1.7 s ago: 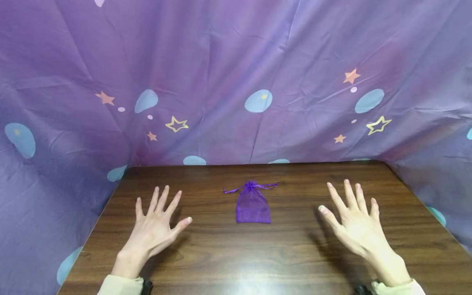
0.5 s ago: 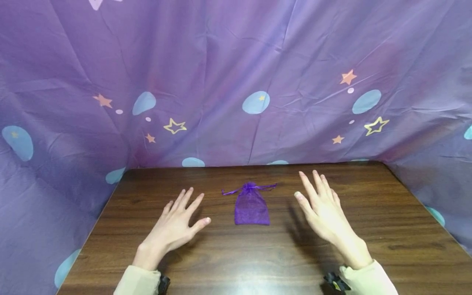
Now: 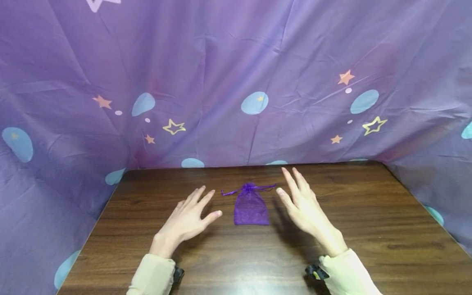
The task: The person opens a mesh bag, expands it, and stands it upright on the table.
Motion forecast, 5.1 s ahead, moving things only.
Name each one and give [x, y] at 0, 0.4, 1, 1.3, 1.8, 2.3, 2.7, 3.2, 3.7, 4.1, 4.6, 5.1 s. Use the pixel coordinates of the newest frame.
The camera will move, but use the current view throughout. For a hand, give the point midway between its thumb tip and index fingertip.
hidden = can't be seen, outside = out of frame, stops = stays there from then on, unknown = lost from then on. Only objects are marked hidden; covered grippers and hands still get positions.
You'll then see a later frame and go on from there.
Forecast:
purple mesh drawstring bag: [251, 207] [251, 207] [251, 207] [251, 207] [250, 211] [254, 204] [255, 203] [252, 201] [252, 199] [252, 197] stops
left hand: [224, 199] [232, 196] [244, 191] [248, 188] [251, 196] [255, 186] [256, 185] [254, 184] stops
right hand: [287, 178] [276, 176] [269, 176] [268, 182] [263, 189] [264, 187] [262, 186] [262, 183] [265, 181] [266, 180] [267, 180] [270, 179]

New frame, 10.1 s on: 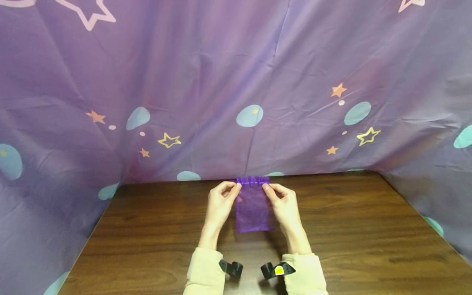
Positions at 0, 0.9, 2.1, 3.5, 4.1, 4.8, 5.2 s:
purple mesh drawstring bag: [253, 205] [259, 206] [251, 207] [258, 210] [259, 215] [253, 227] [251, 230]
left hand: [247, 185] [249, 191] [244, 184] [253, 195] [255, 200] [253, 203] [250, 205]
right hand: [269, 186] [270, 188] [266, 191] [270, 185] [264, 193] [266, 204] [268, 204]

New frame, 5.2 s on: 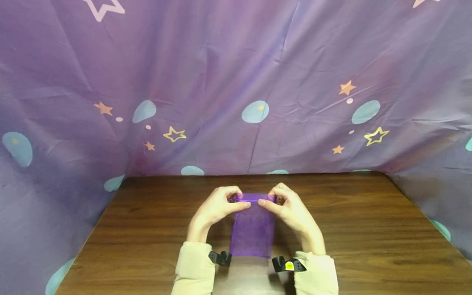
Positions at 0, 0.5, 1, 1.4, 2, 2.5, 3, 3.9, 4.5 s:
purple mesh drawstring bag: [253, 226] [261, 219] [256, 206] [252, 197] [248, 195] [248, 194] [256, 186] [261, 191] [259, 189]
left hand: [253, 202] [259, 200] [250, 190] [242, 182] [237, 180] [238, 176] [243, 173] [252, 182] [252, 180]
right hand: [271, 201] [275, 192] [275, 188] [275, 192] [273, 197] [275, 196] [282, 186] [286, 179] [279, 183]

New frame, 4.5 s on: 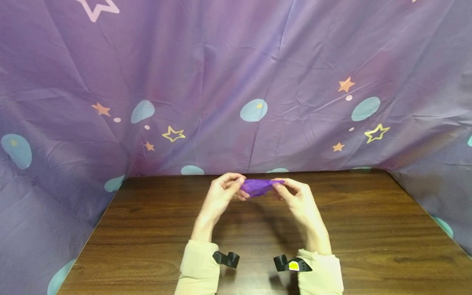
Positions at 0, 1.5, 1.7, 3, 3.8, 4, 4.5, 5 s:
purple mesh drawstring bag: [259, 188] [254, 194] [251, 195] [256, 205] [256, 203] [256, 205] [257, 204] [259, 194]
left hand: [251, 179] [251, 186] [250, 189] [258, 195] [256, 190] [258, 189] stops
right hand: [279, 182] [264, 187] [260, 191] [264, 191] [265, 195] [265, 196] [266, 196] [272, 191]

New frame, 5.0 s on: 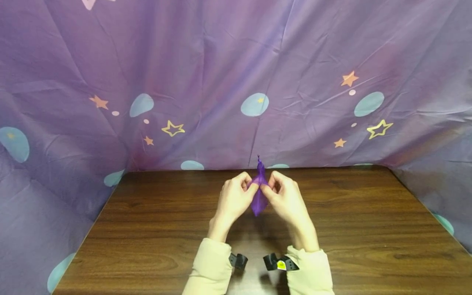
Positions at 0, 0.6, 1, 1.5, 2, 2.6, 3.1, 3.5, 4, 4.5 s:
purple mesh drawstring bag: [259, 190] [264, 179] [265, 176] [272, 171] [262, 166] [263, 166] [271, 167] [268, 170] [265, 175] [267, 183]
left hand: [261, 185] [269, 189] [262, 187] [275, 196] [261, 187] [267, 185] [266, 184] [262, 186] [266, 184] [270, 179]
right hand: [272, 187] [272, 184] [277, 183] [280, 180] [274, 183] [275, 181] [270, 182] [276, 185] [280, 188] [277, 181]

